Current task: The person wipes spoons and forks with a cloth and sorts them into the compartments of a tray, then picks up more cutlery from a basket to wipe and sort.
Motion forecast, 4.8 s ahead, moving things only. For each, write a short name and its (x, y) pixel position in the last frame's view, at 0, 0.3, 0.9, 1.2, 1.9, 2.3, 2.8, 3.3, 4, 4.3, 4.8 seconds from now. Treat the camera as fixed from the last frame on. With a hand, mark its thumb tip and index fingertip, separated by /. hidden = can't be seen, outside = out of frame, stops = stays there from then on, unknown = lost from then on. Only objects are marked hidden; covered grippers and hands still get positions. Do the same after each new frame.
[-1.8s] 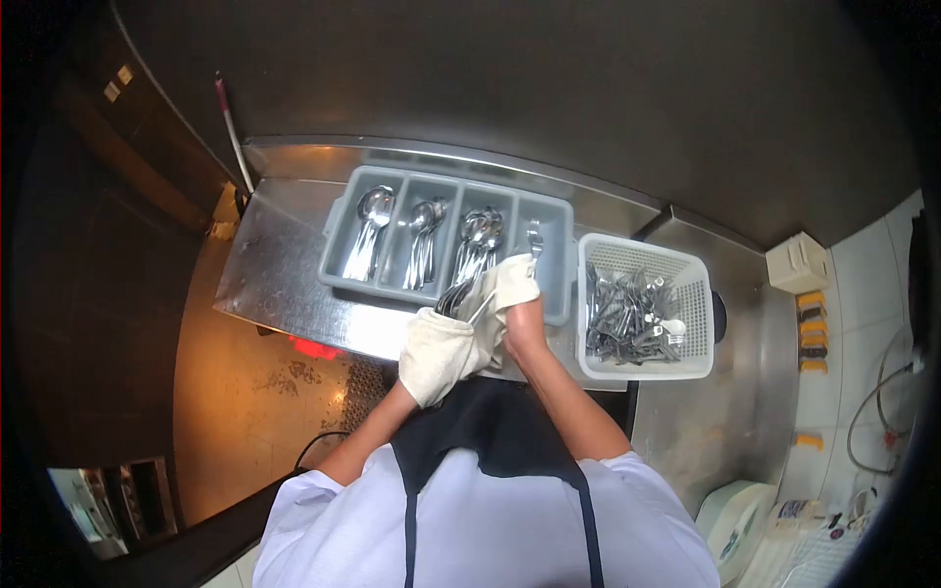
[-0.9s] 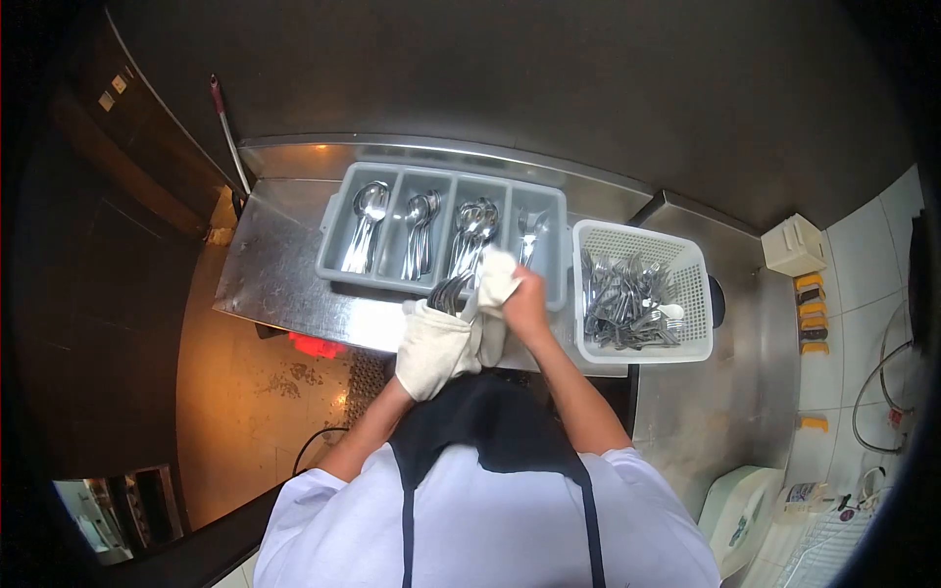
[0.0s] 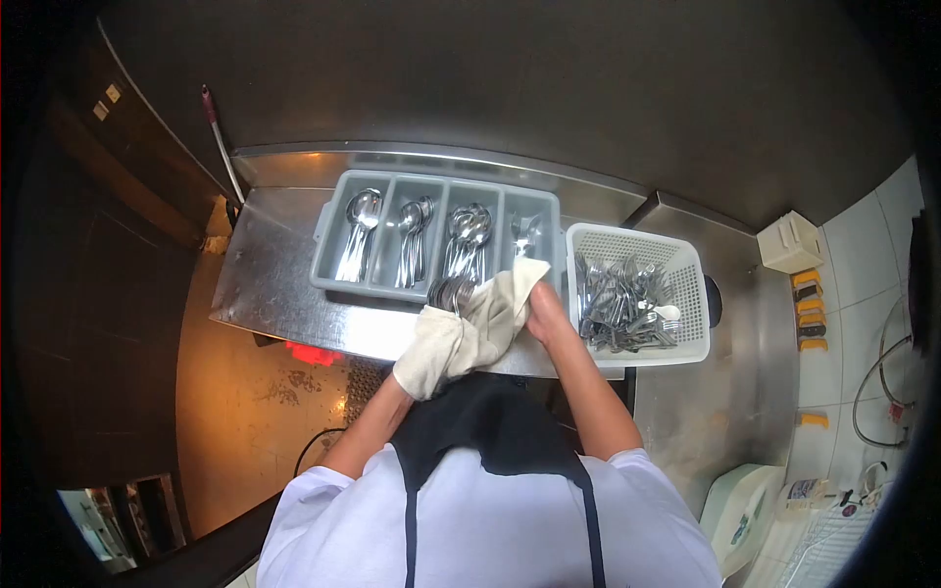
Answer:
white cloth: (465, 332) (449, 343) (450, 343) (454, 342) (430, 344) (402, 358) (404, 357) (437, 342) (443, 323) (427, 324) (393, 354)
bunch of spoons and forks: (451, 294) (450, 299) (441, 304) (442, 300) (409, 309) (391, 309) (397, 302) (430, 293) (406, 284) (397, 300) (362, 313)
left hand: (472, 346)/(464, 344) (471, 347)/(466, 339) (465, 352)/(459, 338) (458, 350)/(446, 345) (434, 349)/(433, 348) (424, 355)/(414, 349) (417, 334)/(421, 333) (451, 331)/(453, 330) (437, 326)/(434, 325) (436, 340)/(425, 336) (399, 350)/(396, 356)
right hand: (517, 270)/(504, 271) (471, 310)/(466, 301) (485, 296)/(478, 284) (497, 297)/(485, 285) (476, 276)/(467, 272) (417, 309)/(408, 306) (401, 308)/(399, 315) (475, 253)/(469, 263) (452, 306)/(451, 296) (462, 254)/(453, 249) (403, 305)/(394, 309)

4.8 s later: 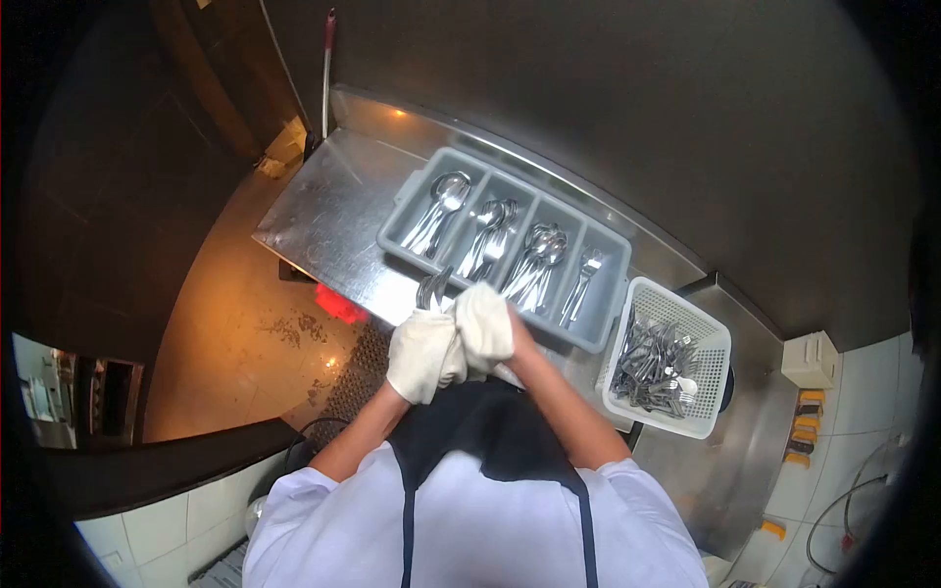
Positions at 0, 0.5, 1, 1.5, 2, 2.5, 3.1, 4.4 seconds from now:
white cloth: (447, 341) (454, 341) (496, 344) (507, 349) (494, 345) (507, 341) (519, 340) (516, 360)
bunch of spoons and forks: (432, 291) (448, 301) (504, 306) (521, 306) (510, 301) (515, 303) (521, 306) hidden
left hand: (456, 339)/(450, 344) (470, 347)/(464, 346) (498, 371)/(504, 360) (521, 349)/(512, 340) (505, 343)/(501, 338) (504, 356)/(511, 340) (515, 341)/(501, 336) (548, 368)/(551, 348)
right hand: (473, 297)/(463, 298) (477, 289)/(477, 282) (535, 298)/(531, 289) (530, 324)/(534, 316) (522, 316)/(521, 312) (550, 301)/(551, 301) (579, 300)/(568, 299) (543, 329)/(535, 322)

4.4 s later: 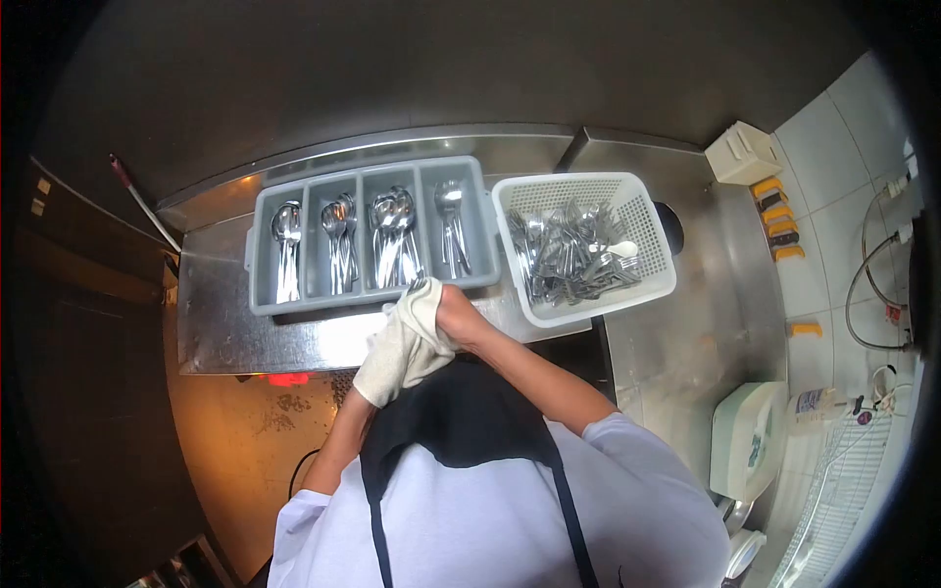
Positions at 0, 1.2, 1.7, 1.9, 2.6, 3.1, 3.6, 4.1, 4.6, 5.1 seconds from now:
white cloth: (404, 345) (398, 338) (331, 372) (339, 398) (369, 386) (512, 279) (521, 266) (530, 261) (526, 266) (535, 272)
bunch of mixed cutlery: hidden hidden (555, 286) (558, 279) (575, 277) (607, 210) (541, 246) (541, 254) (537, 259) (551, 255)
left hand: (434, 336)/(426, 316) (379, 305)/(393, 303) (309, 328)/(296, 328) (333, 368)/(308, 358) (370, 346)/(337, 343) (500, 233)/(521, 223) (530, 216)/(547, 217) (548, 223)/(555, 234) (540, 231)/(549, 237) (557, 237)/(567, 240)
right hand: (413, 300)/(405, 297) (490, 304)/(480, 298) (582, 293)/(576, 277) (577, 290)/(576, 275) (587, 282)/(587, 269) (596, 208)/(590, 214) (543, 233)/(547, 234) (535, 194)/(542, 205) (574, 302)/(576, 288) (587, 211)/(588, 224)

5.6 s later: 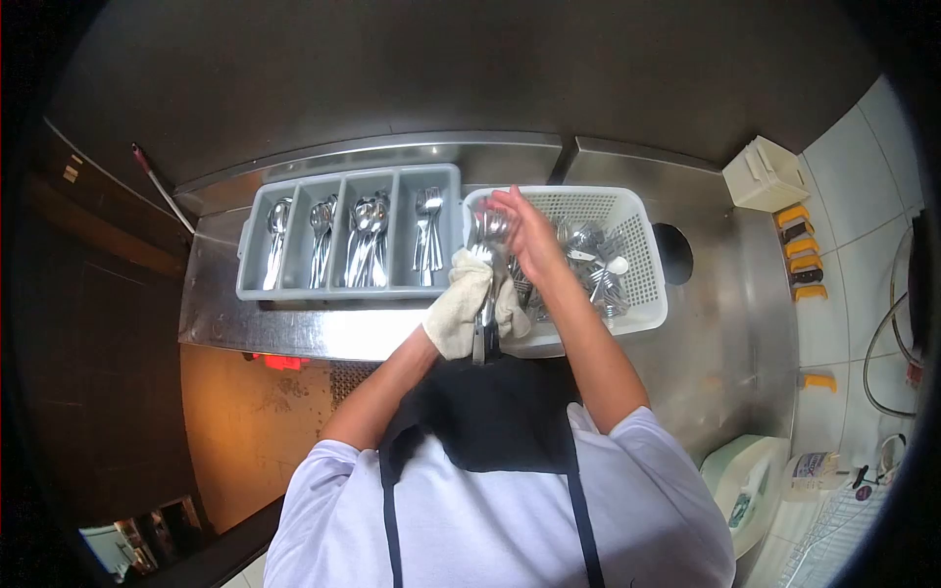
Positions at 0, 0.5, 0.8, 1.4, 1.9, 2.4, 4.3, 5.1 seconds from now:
white cloth: (465, 306) (457, 314) (464, 323) (457, 308) (426, 328) (408, 329) (393, 321) (459, 293)
bunch of mixed cutlery: (488, 279) (479, 287) (491, 291) (468, 279) (431, 297) (404, 294) (401, 295) (469, 261)
small handful of cutlery: hidden hidden hidden hidden hidden (543, 247) (536, 223) hidden
left hand: (487, 270)/(506, 283) (490, 293)/(500, 305) (492, 314)/(496, 323) (470, 288)/(492, 295) (437, 321)/(451, 312) (418, 313)/(429, 300) (405, 302)/(411, 290) (484, 282)/(494, 274)
right hand: (517, 189)/(491, 195) (481, 222)/(475, 210) (508, 157)/(507, 150) (463, 374)/(450, 370) (527, 307)/(523, 289) (541, 222)/(548, 217) (522, 236)/(529, 237) (478, 237)/(492, 235)

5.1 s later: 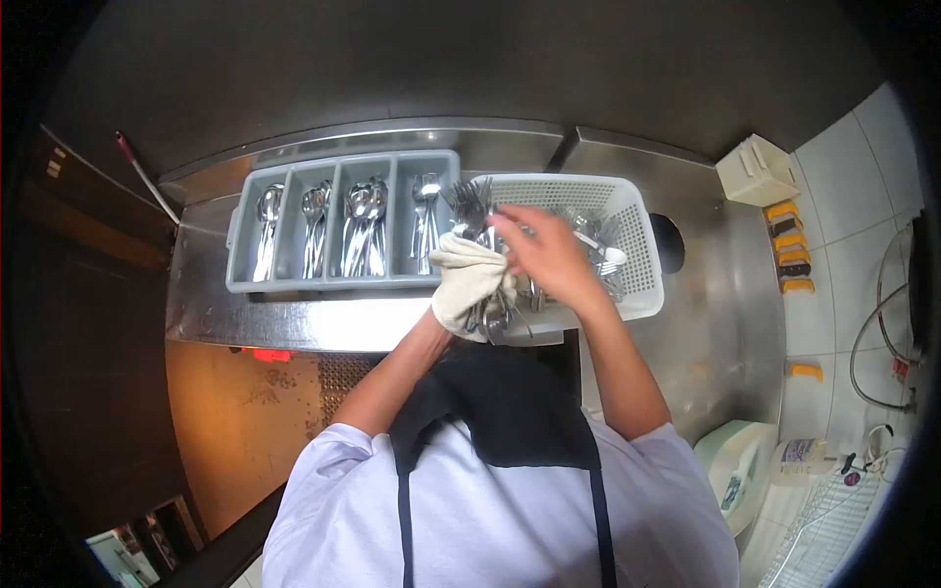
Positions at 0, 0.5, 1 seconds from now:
white cloth: (468, 282) (415, 278) (410, 314)
bunch of mixed cutlery: (478, 250) (411, 240) (421, 301)
steel fork: hidden (486, 305) (459, 322)
left hand: (493, 271)/(503, 263) (427, 259)/(438, 243) (405, 295)/(395, 291)
right hand: (495, 227)/(506, 225) (498, 326)/(507, 341) (457, 262)/(463, 275)

